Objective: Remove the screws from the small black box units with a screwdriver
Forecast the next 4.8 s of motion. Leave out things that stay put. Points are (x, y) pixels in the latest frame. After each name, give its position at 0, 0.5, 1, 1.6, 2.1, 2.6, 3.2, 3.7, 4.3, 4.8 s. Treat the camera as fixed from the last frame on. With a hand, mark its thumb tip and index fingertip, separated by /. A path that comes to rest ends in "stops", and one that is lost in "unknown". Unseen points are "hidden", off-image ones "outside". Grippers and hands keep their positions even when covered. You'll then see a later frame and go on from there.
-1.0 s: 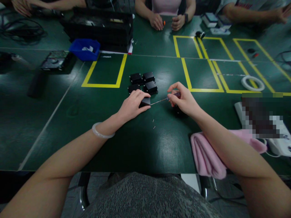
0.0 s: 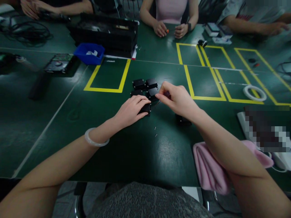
small screwdriver: (161, 97) (162, 100) (162, 102) (162, 117) (173, 108) (167, 111) (167, 94) (162, 99) (159, 104) (160, 101)
small black box unit: (145, 109) hidden hidden (143, 109) (143, 109) (143, 109) (142, 109) (139, 110) (139, 109) (140, 112)
tiny silver screws: (156, 132) (156, 132) (156, 132) (156, 132) hidden hidden (135, 134) stops
left hand: (147, 113)/(150, 103) (149, 112)/(149, 110) (150, 110)/(150, 109) (153, 134)/(153, 128) (157, 131)/(155, 130) (142, 134)/(140, 135) (144, 113)/(146, 100) (140, 113)/(144, 103) (139, 113)/(145, 102) (139, 114)/(146, 104)
right hand: (155, 97)/(162, 97) (157, 98)/(162, 99) (158, 100)/(162, 101) (156, 116)/(160, 117) (171, 97)/(177, 102) (163, 105)/(170, 107) (167, 87)/(174, 90) (160, 90)/(167, 97) (155, 98)/(162, 103) (158, 94)/(164, 100)

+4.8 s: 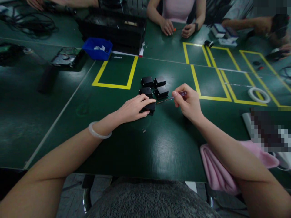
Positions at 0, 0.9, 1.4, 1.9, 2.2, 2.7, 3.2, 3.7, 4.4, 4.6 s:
small screwdriver: (172, 98) (173, 98) (180, 100) (177, 97) (174, 98) (174, 98) (176, 97) (170, 99) stops
small black box unit: (191, 116) (191, 116) (191, 116) (185, 117) (182, 118) (181, 118) (178, 119) stops
right hand: (172, 91)/(176, 98) (170, 91)/(176, 97) (180, 95)/(182, 99) (181, 90)/(181, 96) (175, 91)/(178, 97) (176, 89)/(179, 97) (176, 87)/(180, 96) (169, 90)/(173, 97) (169, 91)/(173, 94) (170, 90)/(174, 98)

